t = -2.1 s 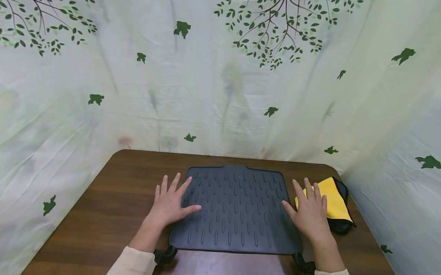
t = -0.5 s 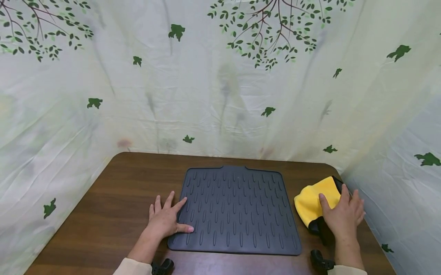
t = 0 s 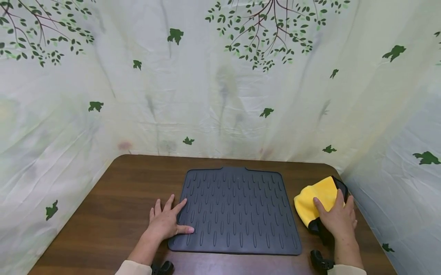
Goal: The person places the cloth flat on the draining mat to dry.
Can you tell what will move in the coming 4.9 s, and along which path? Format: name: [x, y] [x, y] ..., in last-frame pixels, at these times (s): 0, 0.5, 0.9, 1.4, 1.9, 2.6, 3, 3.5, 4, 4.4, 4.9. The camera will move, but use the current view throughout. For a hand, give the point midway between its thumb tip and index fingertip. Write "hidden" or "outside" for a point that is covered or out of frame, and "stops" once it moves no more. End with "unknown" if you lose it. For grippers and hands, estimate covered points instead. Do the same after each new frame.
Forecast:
yellow cloth with black trim: [321, 202] [322, 203] [315, 200] [312, 195] [311, 191] [306, 186] [304, 186] [299, 185] [295, 185] [291, 185] [286, 186]
right hand: [321, 193] [307, 200] [301, 205] [309, 203] [311, 195] [307, 190] [305, 190] [300, 189] [296, 190] [294, 191] [288, 191]

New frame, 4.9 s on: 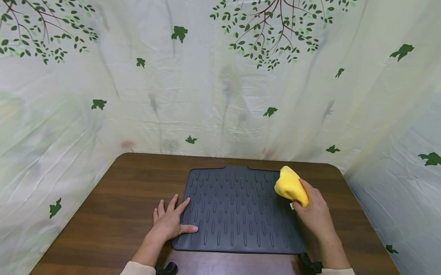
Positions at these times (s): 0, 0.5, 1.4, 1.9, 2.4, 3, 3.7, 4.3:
yellow cloth with black trim: [291, 186] [290, 185] [288, 186] [286, 186] [286, 186] [283, 186] [274, 189] [269, 190]
right hand: [292, 191] [291, 191] [288, 192] [287, 192] [286, 192] [283, 193] [275, 195] [268, 196]

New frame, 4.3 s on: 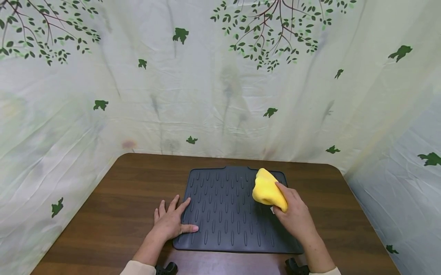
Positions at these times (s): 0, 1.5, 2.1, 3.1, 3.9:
yellow cloth with black trim: [269, 190] [251, 196] [244, 208] hidden [244, 211]
right hand: [268, 196] [252, 202] [248, 207] unknown

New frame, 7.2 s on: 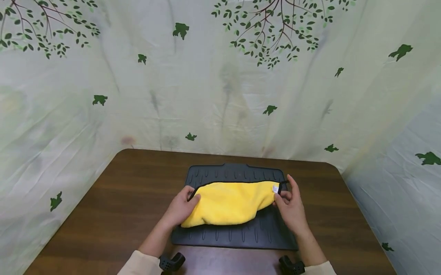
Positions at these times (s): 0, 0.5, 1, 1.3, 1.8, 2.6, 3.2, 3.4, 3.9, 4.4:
yellow cloth with black trim: [231, 203] [227, 208] [227, 212] [230, 220] [230, 214] [229, 202] [232, 213] [232, 207] [232, 203] [232, 203]
left hand: [194, 198] [194, 201] [190, 200] [195, 202] [197, 193] [193, 203] [200, 185] [200, 176] [191, 202] [189, 211]
right hand: [270, 187] [262, 191] [273, 185] [270, 196] [267, 186] [262, 194] [257, 187] [259, 177] [261, 207] [265, 222]

